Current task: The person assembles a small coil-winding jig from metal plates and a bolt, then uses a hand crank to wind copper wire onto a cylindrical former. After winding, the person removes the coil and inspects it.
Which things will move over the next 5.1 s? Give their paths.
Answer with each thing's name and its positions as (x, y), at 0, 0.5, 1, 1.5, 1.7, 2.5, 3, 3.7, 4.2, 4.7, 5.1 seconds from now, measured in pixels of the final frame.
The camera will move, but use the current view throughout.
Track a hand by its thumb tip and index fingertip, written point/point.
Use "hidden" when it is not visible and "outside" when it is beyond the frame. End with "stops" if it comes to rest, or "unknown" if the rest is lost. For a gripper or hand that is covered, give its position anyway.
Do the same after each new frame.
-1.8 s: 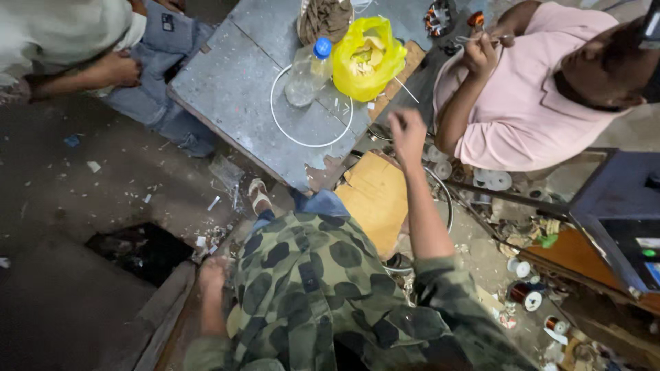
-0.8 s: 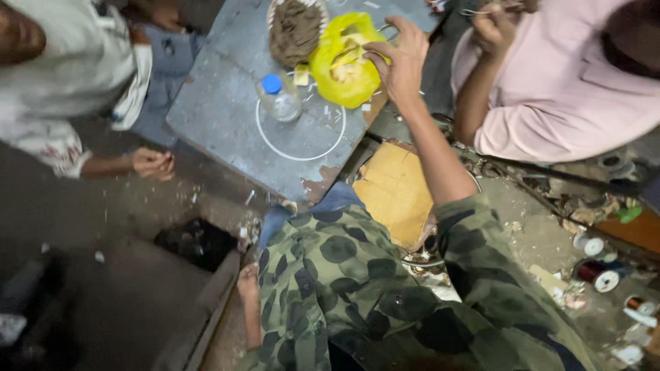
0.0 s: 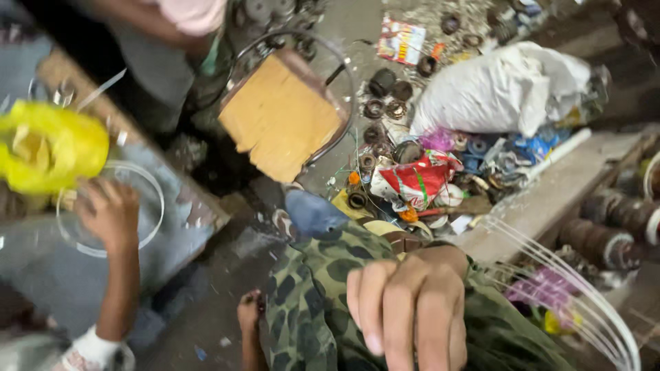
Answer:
left hand: (258, 274)/(261, 278) (291, 201)/(286, 205) (351, 107)/(339, 110) outside outside outside outside outside outside outside outside
right hand: outside (442, 127)/(436, 128) (441, 141)/(438, 144) (451, 66)/(439, 77) (475, 10)/(461, 21) outside outside outside outside outside outside

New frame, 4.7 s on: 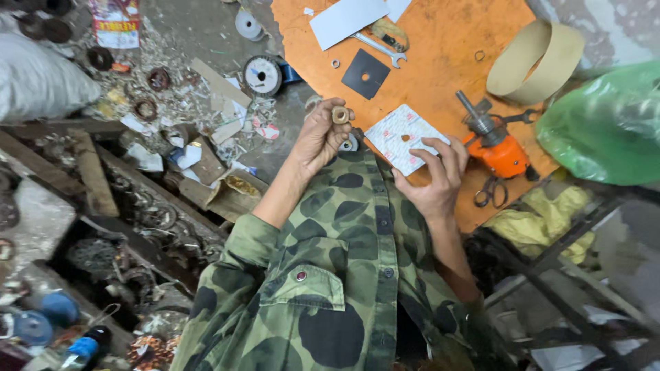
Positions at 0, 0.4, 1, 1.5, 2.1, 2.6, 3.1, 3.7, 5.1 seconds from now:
white printed square plate: (406, 138) (462, 89) (478, 124) (471, 121) (474, 117) (475, 117) (482, 120) (487, 117) (495, 124)
dark square plate: (365, 74) (365, 74) (365, 74) (365, 74) (365, 74) (365, 74) (365, 74) (365, 74) (479, 84)
small tan cylindrical former: (340, 114) (369, 89) (407, 76) (418, 80) (421, 86) (460, 85) hidden hidden hidden
left hand: (325, 111)/(340, 103) (353, 88)/(368, 74) (392, 74)/(411, 61) (404, 80)/(419, 64) (407, 89)/(423, 72) (451, 85)/(460, 73) (478, 119)/(486, 88) (493, 106)/(503, 76) (449, 85)/(465, 77)
right hand: (399, 171)/(415, 155) (446, 121)/(468, 101) (463, 145)/(485, 124) (458, 133)/(483, 118) (462, 128)/(486, 113) (465, 126)/(491, 113) (469, 127)/(491, 103) (483, 120)/(495, 99) (485, 138)/(505, 112)

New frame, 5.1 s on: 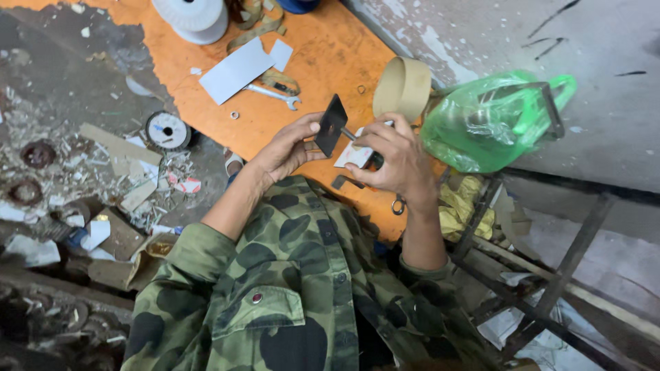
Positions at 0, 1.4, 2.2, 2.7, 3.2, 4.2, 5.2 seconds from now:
dark square plate: (331, 126) (349, 136) (354, 139) stops
small metal nut: (234, 114) (230, 111) (342, 131) stops
left hand: (315, 127)/(329, 118) (247, 118)/(233, 103) (339, 127)/(344, 125) (338, 125)/(340, 126) (336, 137)/(340, 125) (329, 125)/(329, 115) (338, 134)/(332, 115)
right hand: (351, 167)/(359, 145) (343, 155)/(364, 126) (343, 160)/(364, 130) (343, 159)/(361, 130) (340, 162)/(362, 130) (339, 157)/(360, 127) (341, 155)/(363, 121)

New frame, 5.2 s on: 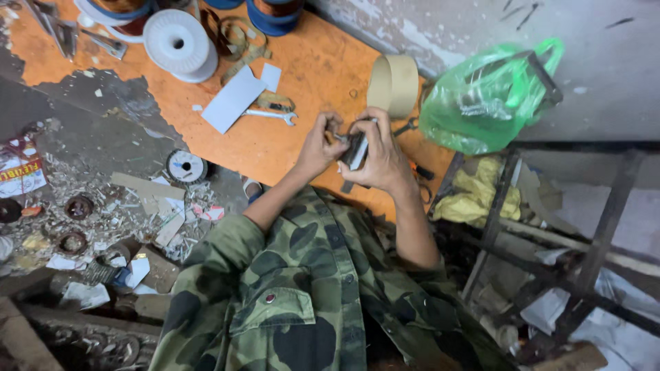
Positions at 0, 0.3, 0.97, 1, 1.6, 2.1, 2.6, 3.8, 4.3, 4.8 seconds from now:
white printed square plate: (359, 154) (356, 152) (355, 151) (355, 152) (354, 144) (353, 142) (355, 140) (354, 157) (355, 159) (357, 150)
dark square plate: (351, 148) (349, 146) (346, 146) (347, 146) (347, 138) (343, 135) (346, 134) (347, 151) stops
orange hand-crank winding machine: hidden hidden hidden hidden hidden hidden hidden (406, 166) (406, 166) (382, 164)
left hand: (339, 142)/(330, 125) (334, 133)/(331, 119) (338, 140)/(337, 118) (338, 137)/(336, 117) (350, 129)/(339, 110) (344, 132)/(342, 118) (346, 133)/(345, 122) (333, 152)/(334, 135) (338, 150)/(338, 136) (338, 147)/(344, 142)
right hand: (342, 163)/(356, 126) (340, 165)/(355, 127) (338, 162)/(355, 123) (338, 161)/(355, 122) (334, 161)/(352, 115) (335, 150)/(350, 112) (336, 150)/(352, 111) (336, 168)/(352, 130) (334, 169)/(353, 128) (367, 168)/(379, 140)

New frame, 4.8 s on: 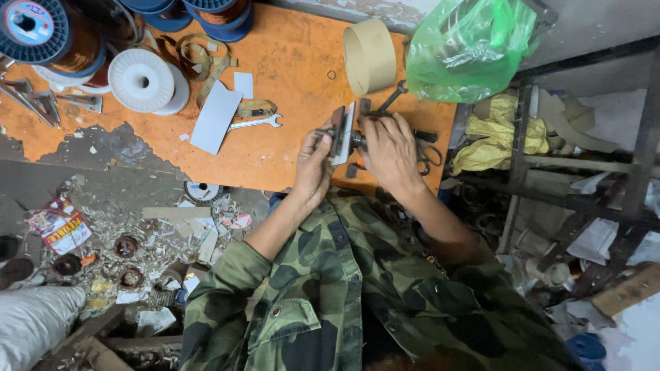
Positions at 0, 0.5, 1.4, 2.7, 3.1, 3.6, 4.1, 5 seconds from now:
white printed square plate: (345, 134) (351, 134) (346, 123) (371, 121) stops
dark square plate: (336, 132) (342, 133) (336, 121) (362, 112) stops
small metal nut: (331, 132) (335, 133) (331, 122) (357, 115) (357, 115) (358, 114) (355, 116) (362, 114)
orange hand-crank winding machine: (373, 142) (376, 142) (383, 130) (388, 150) stops
left hand: (327, 136)/(331, 129) (331, 140)/(337, 137) (325, 128)/(332, 118) (337, 106)/(337, 101) (342, 129)/(341, 121) (339, 112)/(342, 105) (341, 108)/(342, 101) (355, 104)/(347, 90)
right hand: (361, 150)/(363, 119) (364, 141)/(365, 121) (417, 151)/(414, 138) (406, 128)/(400, 118) (406, 119)/(383, 113) (398, 115)/(385, 109) (401, 113)/(384, 108) (384, 136)/(385, 131)

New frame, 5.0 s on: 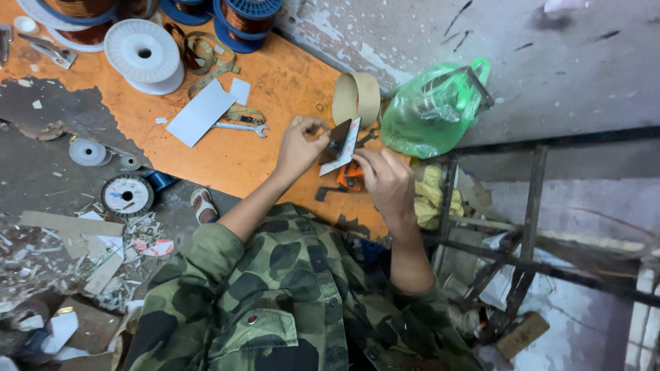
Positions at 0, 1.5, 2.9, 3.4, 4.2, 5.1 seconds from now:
white printed square plate: (345, 148) (335, 137) stops
small metal nut: (333, 143) (324, 132) stops
orange hand-crank winding machine: (354, 173) (362, 158) stops
left hand: (328, 134)/(324, 121) (297, 191)/(299, 192) (300, 182)/(301, 182) (298, 183)/(299, 183) (296, 178)/(298, 177) (298, 176)/(299, 177)
right hand: (358, 157)/(360, 152) (374, 216)/(376, 204) (383, 181)/(380, 174) (402, 180)/(393, 171) (401, 201)/(390, 197) (397, 197)/(386, 190)

